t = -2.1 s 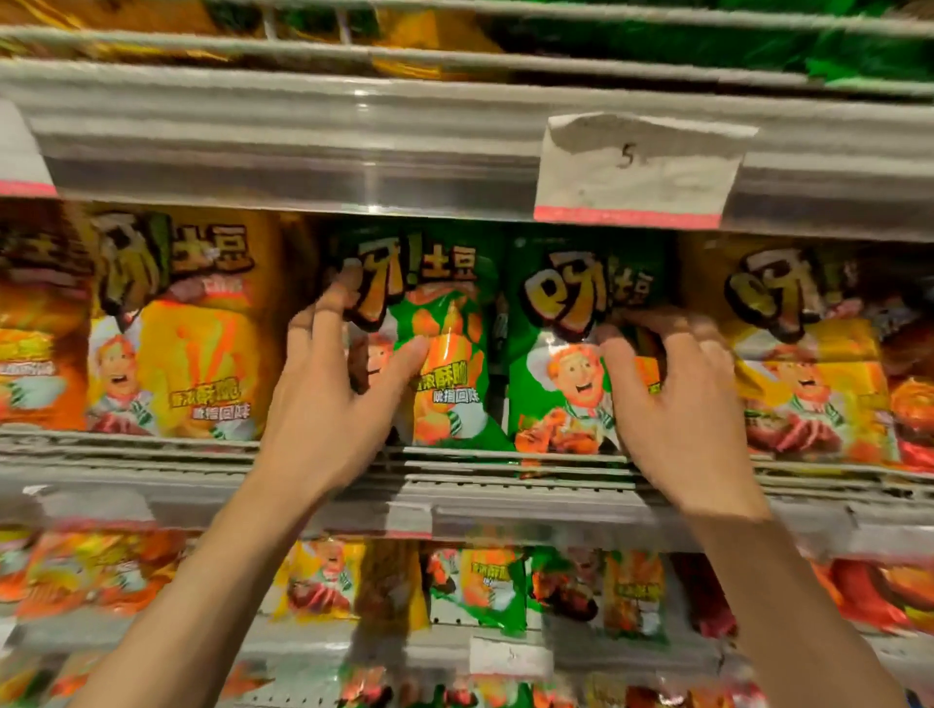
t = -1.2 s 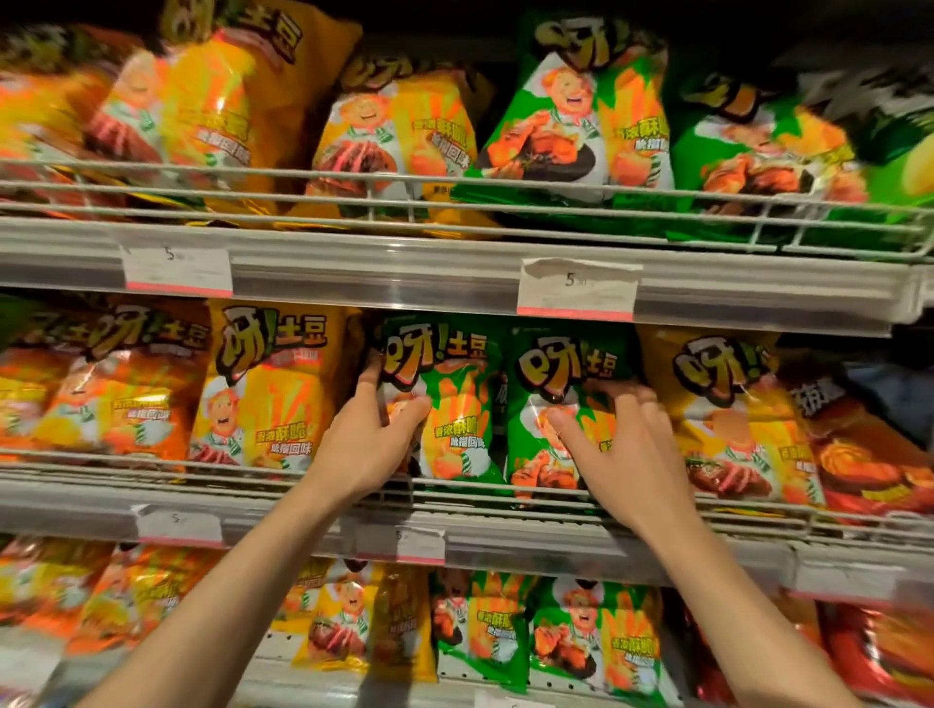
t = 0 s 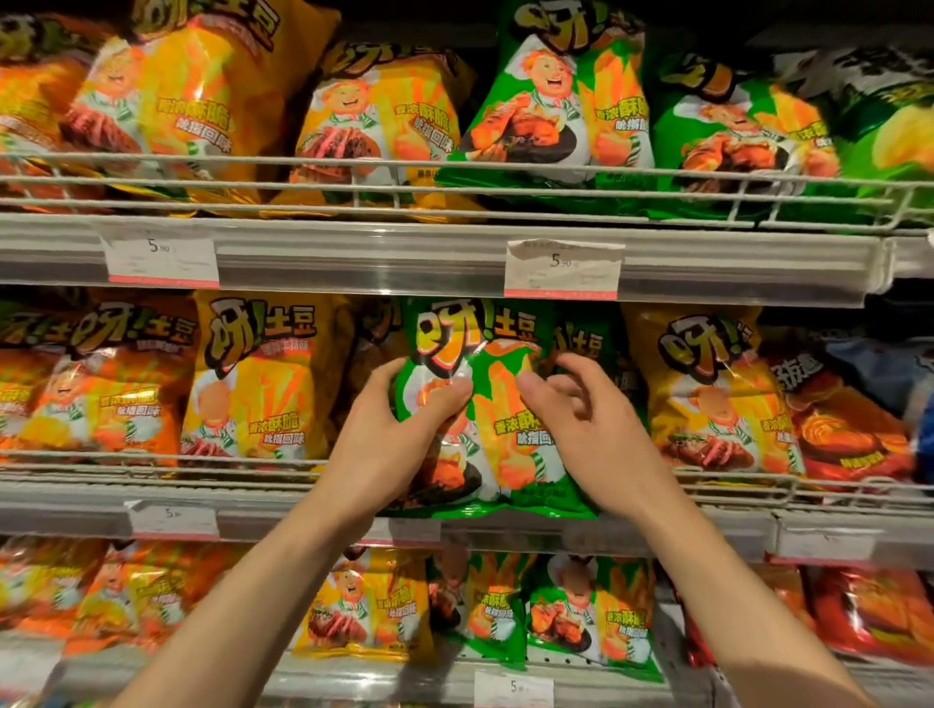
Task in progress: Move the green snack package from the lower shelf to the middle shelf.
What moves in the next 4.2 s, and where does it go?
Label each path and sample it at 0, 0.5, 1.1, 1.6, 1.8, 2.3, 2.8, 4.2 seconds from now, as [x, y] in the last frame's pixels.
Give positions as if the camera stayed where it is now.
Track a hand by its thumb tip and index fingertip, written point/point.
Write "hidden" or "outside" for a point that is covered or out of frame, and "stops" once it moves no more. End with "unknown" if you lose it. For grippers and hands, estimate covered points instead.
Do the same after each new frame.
green potato snack bag: [482, 409] [516, 411] [538, 407] [535, 406] [532, 405] [481, 406] [333, 403] [292, 408]
yellow potato snack bag: [711, 397] [711, 397] [697, 395] [707, 387] [708, 402] [668, 414] [524, 401] [421, 390]
left hand: [465, 386]/[422, 350] [480, 369]/[448, 331] [499, 357]/[460, 326] [498, 359]/[458, 328] [494, 365]/[457, 336] [442, 366]/[411, 325] [279, 365]/[267, 324] [232, 377]/[222, 333]
right hand: [524, 378]/[545, 352] [572, 386]/[586, 351] [731, 389]/[766, 411] [741, 350]/[759, 369] [741, 363]/[739, 391] [722, 399]/[699, 400] [554, 376]/[576, 370] [414, 407]/[440, 354]

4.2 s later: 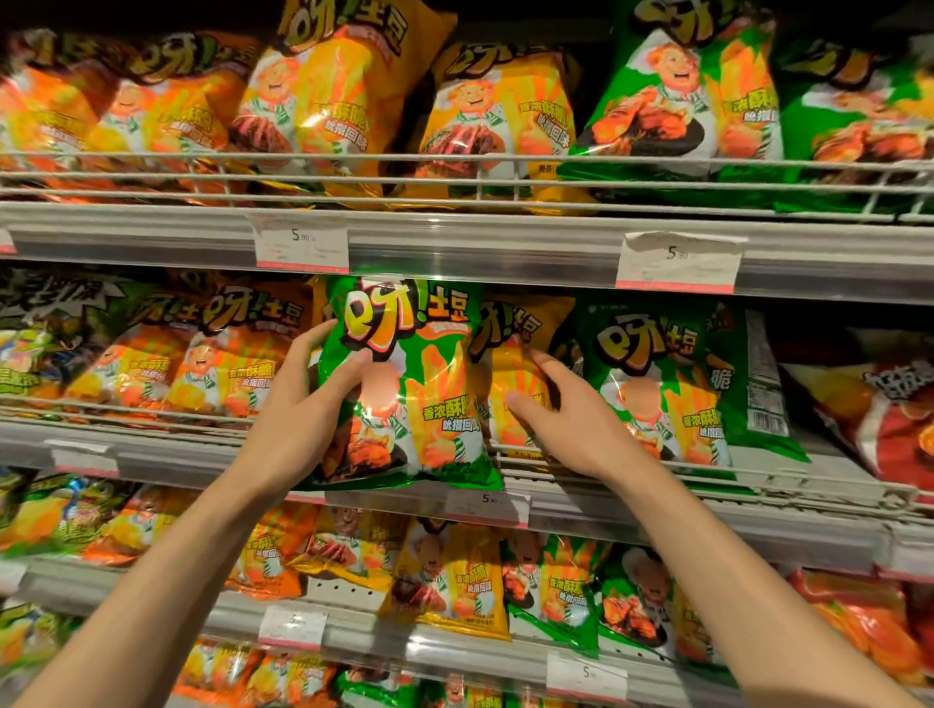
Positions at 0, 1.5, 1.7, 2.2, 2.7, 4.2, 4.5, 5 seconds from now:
green potato snack bag: [404, 385] [779, 394] [782, 393] [758, 399] [754, 400] [749, 462] stops
left hand: [361, 353]/[343, 314] [661, 405]/[630, 368] [658, 398]/[621, 366] [676, 412]/[631, 355] [675, 412]/[631, 352] outside outside outside
right hand: [508, 392]/[530, 343] [833, 351]/[819, 356] [839, 350]/[840, 344] [788, 382]/[842, 364] [749, 399]/[807, 355] outside outside outside

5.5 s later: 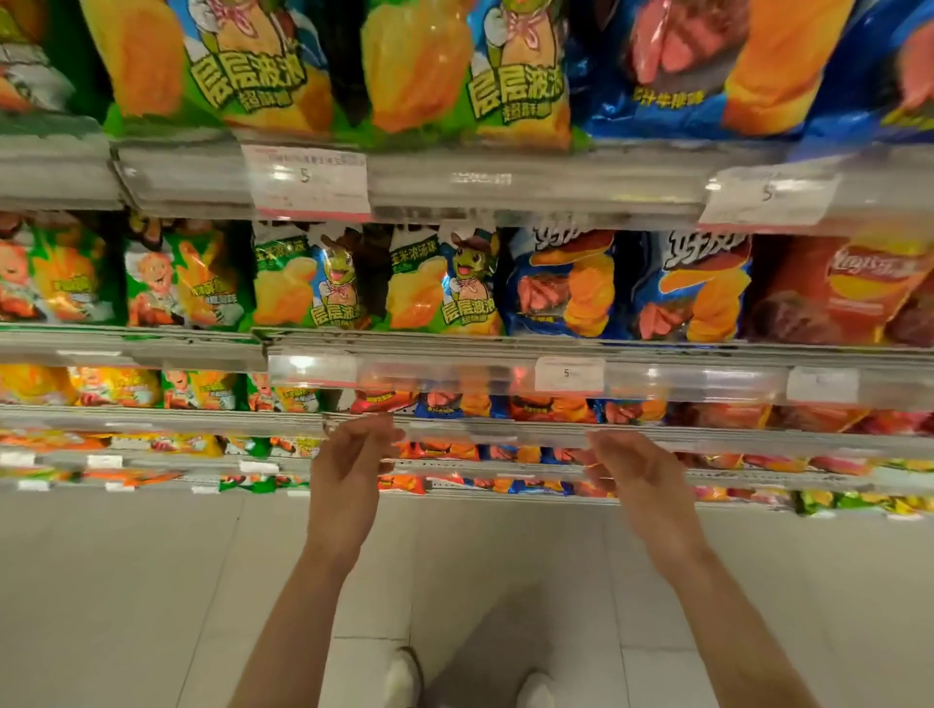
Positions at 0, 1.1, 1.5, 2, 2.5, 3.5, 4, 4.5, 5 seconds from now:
blue ridged chip bag: [457, 400] [463, 374] [463, 373] [465, 376] [498, 398] [588, 383] [588, 381] [552, 367] [526, 378]
red-orange ridged chip bag: [549, 407] [549, 407] [549, 407] [549, 407] [549, 407] [532, 380] [514, 379] [469, 380] [464, 377]
left hand: [379, 437]/[393, 432] [458, 374]/[439, 344] [450, 370]/[427, 349] [455, 371]/[429, 339] [480, 383]/[462, 356] [534, 371]/[517, 343] [507, 365]/[483, 331] [454, 368]/[432, 340] [458, 373]/[439, 341]
right hand: [595, 440]/[588, 440] [561, 368]/[571, 356] [559, 367]/[580, 357] [557, 369]/[571, 363] [528, 388]/[527, 386] [618, 384]/[629, 360] [618, 382]/[631, 359] [583, 357]/[588, 349] [523, 385]/[559, 343]

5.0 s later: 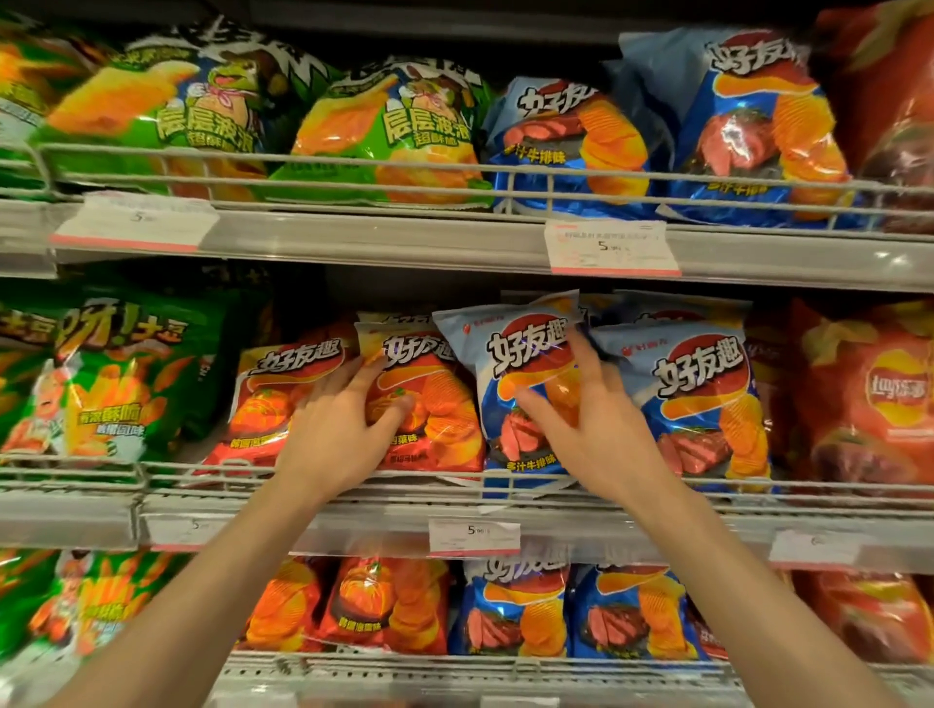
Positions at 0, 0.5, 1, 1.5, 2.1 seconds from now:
blue ridged chip bag: [525, 391] [540, 409] [536, 412] [553, 411] [559, 410]
red-orange ridged chip bag: [420, 401] [420, 403] [422, 405] [399, 401] [399, 401]
left hand: [410, 394]/[385, 354] [409, 393]/[381, 353] [408, 392]/[388, 354] [548, 390]/[527, 345] [564, 397]/[545, 353]
right hand: [521, 388]/[570, 327] [533, 399]/[581, 357] [516, 410]/[529, 362] [641, 403]/[671, 348] [636, 409]/[678, 339]

